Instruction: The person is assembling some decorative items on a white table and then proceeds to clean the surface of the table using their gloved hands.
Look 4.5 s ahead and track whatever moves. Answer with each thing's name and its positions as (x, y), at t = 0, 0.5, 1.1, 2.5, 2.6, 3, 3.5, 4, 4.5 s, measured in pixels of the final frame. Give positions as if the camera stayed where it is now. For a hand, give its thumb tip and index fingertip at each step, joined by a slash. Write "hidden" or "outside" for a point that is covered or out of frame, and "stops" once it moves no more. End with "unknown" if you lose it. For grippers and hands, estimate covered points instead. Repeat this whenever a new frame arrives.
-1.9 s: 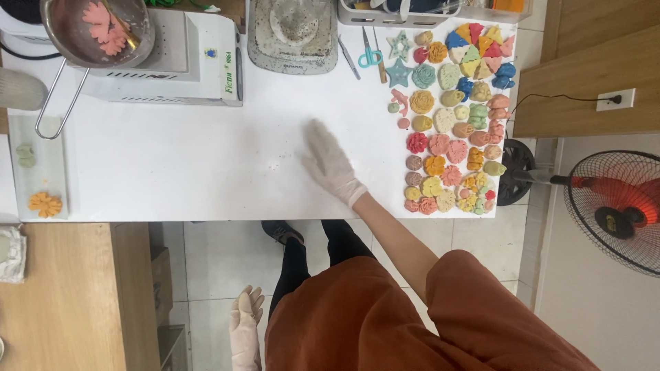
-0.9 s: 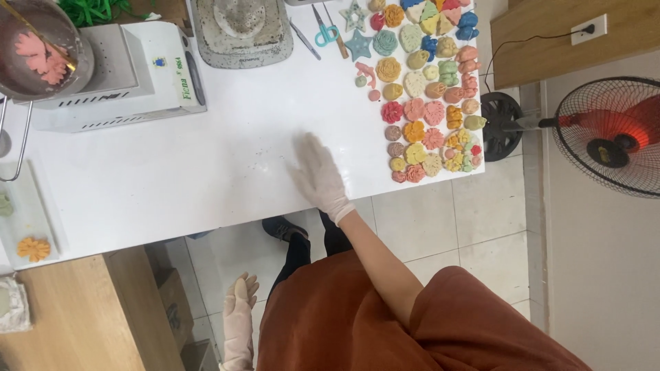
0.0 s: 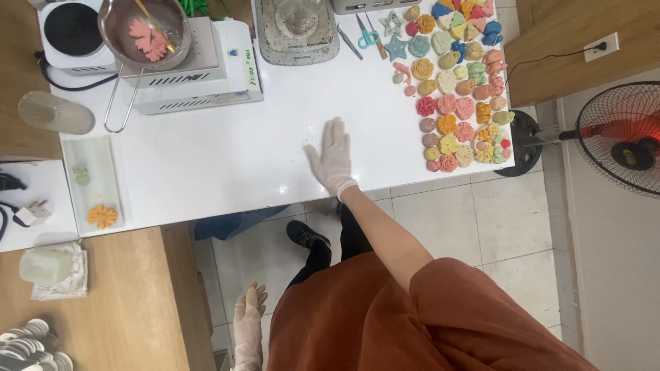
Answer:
left hand: (250, 288)/(254, 283) (232, 303)/(237, 298) (265, 310)/(269, 304) (205, 232)/(192, 223) (195, 196)/(170, 185) (248, 161)/(231, 136) (202, 148)/(176, 126) (157, 178)/(118, 166) (173, 161)/(140, 143)
right hand: (305, 146)/(330, 119) (306, 123)/(332, 97) (291, 156)/(280, 125) (257, 147)/(252, 135) (256, 149)/(251, 136) (307, 195)/(311, 178) (304, 202)/(307, 191) (279, 198)/(283, 191) (278, 197)/(281, 192)

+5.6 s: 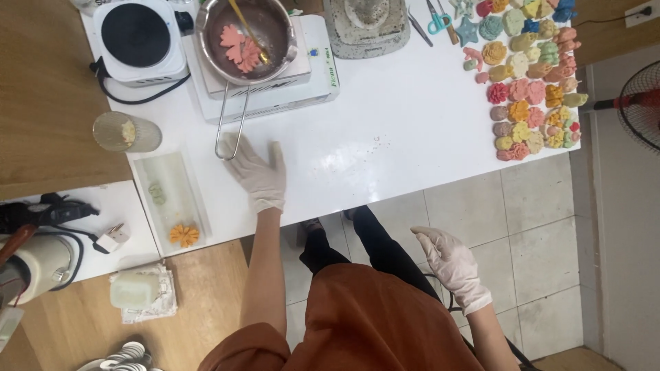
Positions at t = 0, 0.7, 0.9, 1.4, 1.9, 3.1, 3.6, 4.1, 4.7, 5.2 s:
small wax crumbs: (372, 147) (372, 147) (394, 138) hidden hidden hidden (366, 167) (344, 186) (322, 208) hidden
left hand: (286, 145)/(251, 130) (341, 140)/(309, 119) (393, 142)/(373, 111) (418, 131)/(409, 95) (415, 146)/(412, 118) (312, 194)/(352, 214) (299, 195)/(340, 206) (286, 204)/(328, 207) (283, 207)/(316, 197) (286, 205)/(317, 198)
right hand: (419, 237)/(415, 230) (431, 240)/(426, 235) (430, 234)/(425, 226) (450, 206)/(445, 202) (459, 180)/(459, 161) (368, 179)/(387, 146) (374, 177)/(401, 144) (366, 157)/(386, 121) (334, 213)/(337, 173) (327, 247)/(318, 208)

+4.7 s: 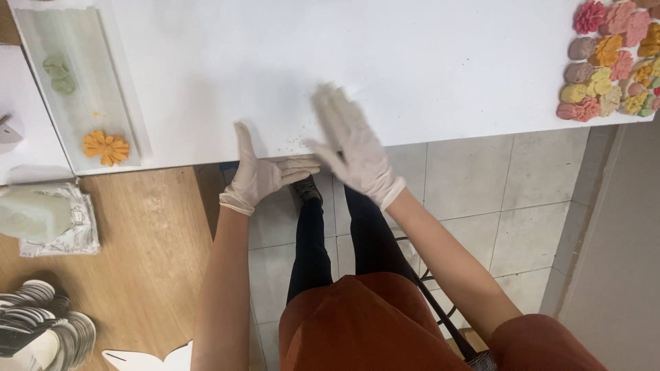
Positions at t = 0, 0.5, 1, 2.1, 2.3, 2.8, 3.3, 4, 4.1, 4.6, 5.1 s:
left hand: (233, 126)/(290, 128) (239, 125)/(290, 130) (239, 124)/(289, 131) (222, 127)/(276, 142) (224, 130)/(277, 134) (232, 122)/(288, 132) (241, 119)/(298, 143) (238, 117)/(282, 143) (238, 119)/(283, 142) (231, 119)/(277, 148) (229, 118)/(281, 142)
right hand: (306, 148)/(320, 91) (289, 195)/(285, 138) (284, 185)/(280, 131) (269, 173)/(271, 119) (279, 206)/(264, 160) (321, 170)/(324, 123) (330, 159)/(345, 102) (414, 71)/(465, 34) (384, 68)/(437, 34) (429, 39)/(481, 10) (335, 59)/(374, 8)

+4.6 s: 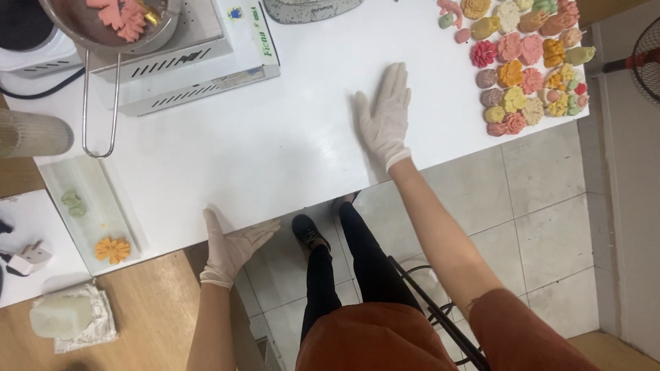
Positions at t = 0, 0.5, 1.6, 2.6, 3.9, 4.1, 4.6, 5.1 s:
left hand: (199, 210)/(252, 218) (198, 209)/(255, 212) (202, 208)/(256, 206) (205, 209)/(245, 200) (202, 213)/(256, 207) (200, 209)/(268, 211) (201, 208)/(264, 203) (196, 209)/(248, 198)
right hand: (343, 104)/(379, 70) (272, 139)/(292, 93) (244, 226)/(248, 174) (247, 274)/(234, 230) (235, 226)/(226, 185) (213, 202)/(206, 152) (282, 213)/(300, 168) (249, 276)/(241, 241)

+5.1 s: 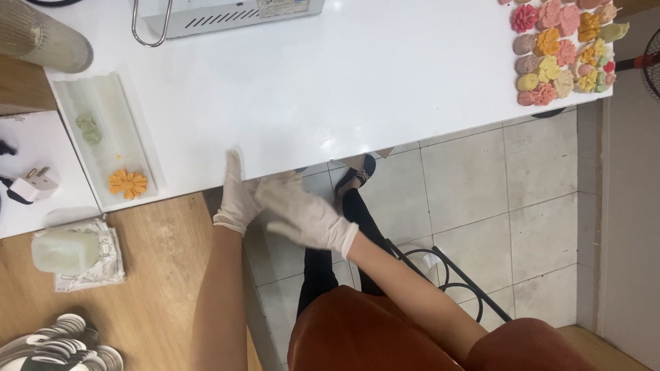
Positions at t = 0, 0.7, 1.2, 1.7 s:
left hand: (224, 149)/(270, 151) (248, 160)/(283, 183) (254, 171)/(272, 189) (327, 188)/(334, 189)
right hand: (272, 223)/(267, 186) (384, 268)/(377, 250) (424, 273)/(419, 255) (448, 301)/(443, 285)

